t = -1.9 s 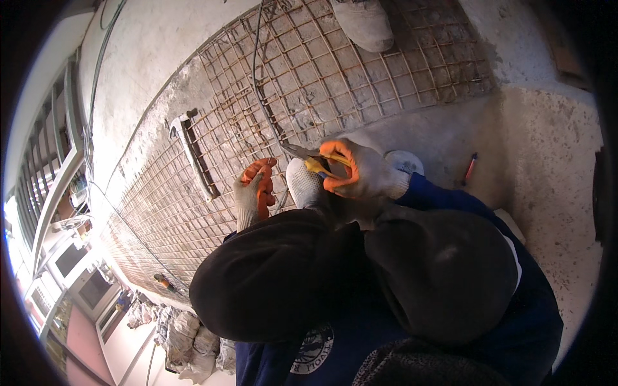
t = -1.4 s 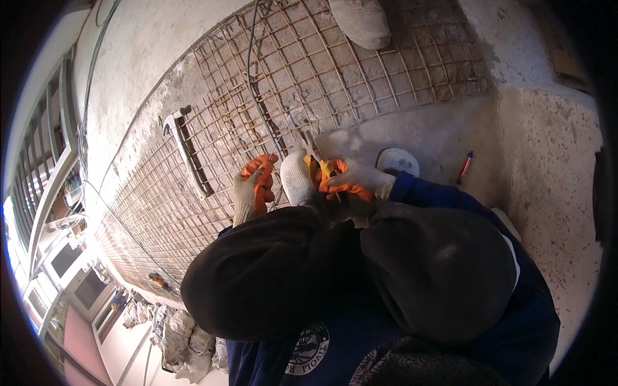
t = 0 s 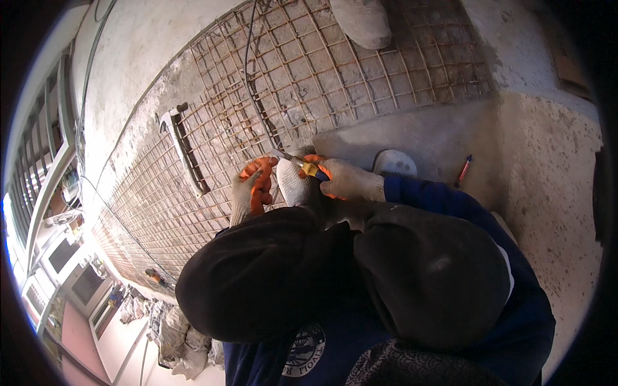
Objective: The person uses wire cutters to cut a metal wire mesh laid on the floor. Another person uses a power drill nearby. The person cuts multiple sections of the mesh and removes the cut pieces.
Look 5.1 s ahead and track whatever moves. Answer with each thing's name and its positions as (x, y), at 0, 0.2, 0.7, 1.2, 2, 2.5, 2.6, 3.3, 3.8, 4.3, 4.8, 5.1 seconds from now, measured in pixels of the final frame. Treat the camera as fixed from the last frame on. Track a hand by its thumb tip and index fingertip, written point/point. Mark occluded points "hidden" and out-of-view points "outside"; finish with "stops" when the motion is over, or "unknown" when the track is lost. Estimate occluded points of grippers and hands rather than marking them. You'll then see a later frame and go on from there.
yellow and blue wire cutters: (307, 168) (303, 168) (300, 165) (301, 163) (287, 166) (370, 125) (402, 125) (480, 137) (487, 153) (462, 178) (482, 140) (487, 128)
short thin metal wire: (270, 160) (270, 157) (270, 149) (272, 149) hidden hidden hidden hidden hidden hidden (462, 75) (462, 80)
left hand: (270, 164)/(272, 163) (273, 164)/(274, 166) (272, 164)/(274, 160) (268, 163)/(274, 159) (246, 157)/(248, 161) (173, 138)/(184, 128) (205, 124)/(216, 111) (425, 130)/(430, 127) (435, 111)/(435, 106) (449, 73)/(447, 76) (455, 69)/(450, 66) (460, 77)/(456, 77)
right hand: (323, 190)/(307, 165) (317, 187)/(301, 165) (314, 189)/(303, 175) (308, 181)/(301, 157) (307, 172)/(294, 155) (369, 157)/(362, 139) (394, 150)/(390, 133) (466, 142)/(464, 134) (473, 155)/(477, 147) (453, 191)/(459, 177) (476, 163)/(481, 154) (484, 145)/(481, 148)

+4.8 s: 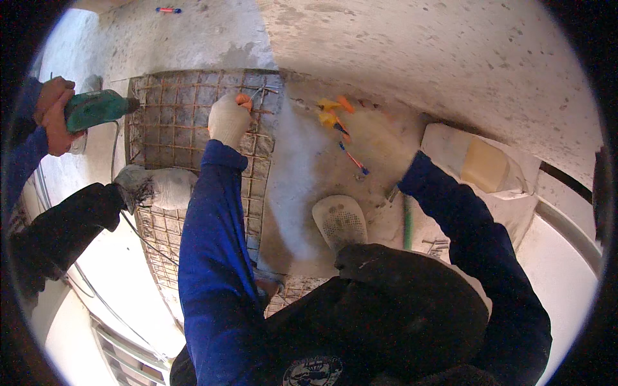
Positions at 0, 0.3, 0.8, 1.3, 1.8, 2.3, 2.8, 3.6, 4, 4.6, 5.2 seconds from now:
yellow and blue wire cutters: (326, 113) (314, 102) (303, 93) (301, 93) (300, 89) (299, 88) (295, 91) (285, 112) (283, 103) (295, 102) (283, 86)
left hand: (246, 103)/(243, 104) (256, 101)/(256, 103) (254, 102)/(252, 103) (254, 102)/(253, 105) (256, 101)/(254, 103) (253, 100)/(251, 102) (256, 101)/(255, 103) (266, 101)/(266, 107) (267, 98)/(270, 103) (256, 103)/(258, 103) (260, 99)/(262, 104)
right hand: (345, 136)/(342, 119) (328, 120)/(334, 120) (314, 112)/(318, 112) (318, 125)/(320, 112) (310, 111)/(316, 104) (312, 104)/(318, 98) (304, 109)/(311, 110) (300, 137)/(301, 133) (299, 124)/(302, 120) (306, 117)/(310, 116) (292, 98)/(299, 91)

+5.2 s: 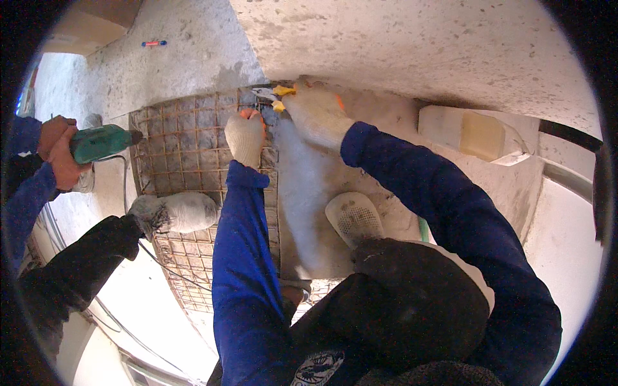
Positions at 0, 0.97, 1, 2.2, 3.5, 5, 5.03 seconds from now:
yellow and blue wire cutters: (277, 97) (286, 133) (286, 134) (274, 132) (278, 139) (278, 117) (277, 117)
left hand: (257, 114)/(261, 118) (266, 118)/(265, 122) (267, 115)/(269, 119) (258, 96)/(259, 96) (259, 111)/(258, 113) (264, 115)/(262, 116) (263, 114)/(261, 115)
right hand: (288, 108)/(293, 100) (302, 150)/(303, 142) (302, 149)/(303, 142) (290, 154)/(293, 143) (290, 160)/(292, 154) (293, 139)/(296, 135) (293, 139)/(296, 135)

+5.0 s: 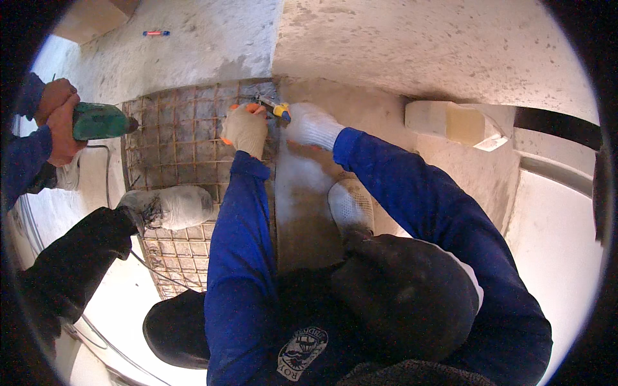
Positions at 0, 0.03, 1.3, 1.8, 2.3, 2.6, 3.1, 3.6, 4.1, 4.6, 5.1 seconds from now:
yellow and blue wire cutters: (279, 110) (279, 110) (273, 107) (281, 115) (285, 128) (281, 139) (277, 132) (272, 125) (275, 117) (287, 124) (287, 127)
left hand: (261, 110)/(259, 112) (261, 110)/(258, 111) (265, 121)/(255, 104) (271, 101)/(274, 108) (297, 118)/(285, 113) (289, 109)/(280, 121) (287, 115)/(261, 122) (246, 115)/(246, 101) (252, 121)/(251, 103) (279, 126)/(273, 120) (281, 111)/(279, 121)
right hand: (295, 131)/(296, 129) (295, 131)/(296, 129) (287, 128)/(288, 124) (289, 133)/(287, 128) (278, 142)/(276, 138) (270, 145)/(268, 146) (270, 142)/(260, 144) (272, 155)/(267, 144) (280, 135)/(272, 135) (289, 124)/(279, 124) (283, 152)/(292, 131)

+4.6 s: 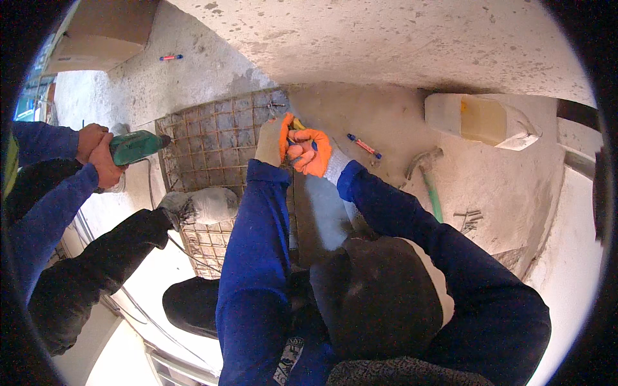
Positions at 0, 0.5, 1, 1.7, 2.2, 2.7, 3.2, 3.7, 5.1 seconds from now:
yellow and blue wire cutters: (296, 130) (299, 132) (306, 126) (288, 136) (280, 137) (271, 141) (272, 135) (273, 133) (284, 125)
left hand: (295, 130)/(290, 124) (295, 115)/(296, 124) (260, 115)/(255, 117) (266, 114)/(267, 117) (262, 110)/(260, 111) (263, 110)/(259, 111) (258, 115)/(254, 116) (261, 118)/(256, 119) (254, 130)/(262, 110)
right hand: (298, 130)/(289, 130) (295, 156)/(305, 134) (308, 145)/(316, 134) (297, 152)/(286, 146) (281, 183)/(276, 155) (267, 174)/(265, 159) (263, 156)/(264, 147) (265, 147)/(268, 144) (283, 137)/(278, 137)

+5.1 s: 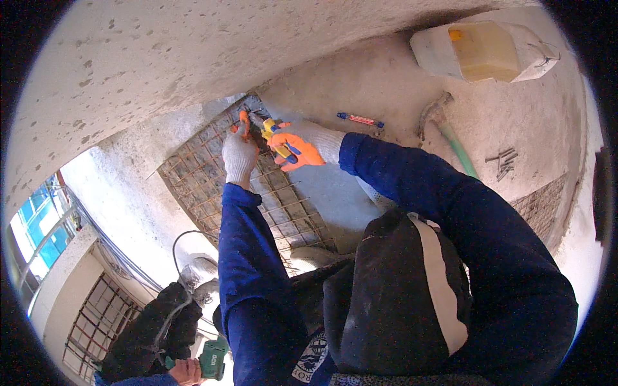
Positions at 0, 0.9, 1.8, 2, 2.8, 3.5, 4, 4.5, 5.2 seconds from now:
yellow and blue wire cutters: (268, 128) (267, 122) (278, 123) (276, 126) (270, 124) (266, 122) (270, 116) (267, 120) (274, 131)
left hand: (248, 139)/(247, 117) (246, 132)/(250, 127) (262, 110)/(273, 116) (267, 117)/(276, 123) (264, 116)/(269, 115) (243, 128)/(241, 123) (259, 129)/(252, 116) (259, 128)/(250, 113) (259, 111)/(271, 118)
right hand: (271, 142)/(270, 140) (276, 150)/(270, 136) (283, 117)/(284, 127) (282, 122)/(283, 133) (282, 150)/(284, 119) (284, 135)/(290, 128) (282, 122)/(289, 111) (295, 132)/(291, 125) (275, 130)/(276, 136)

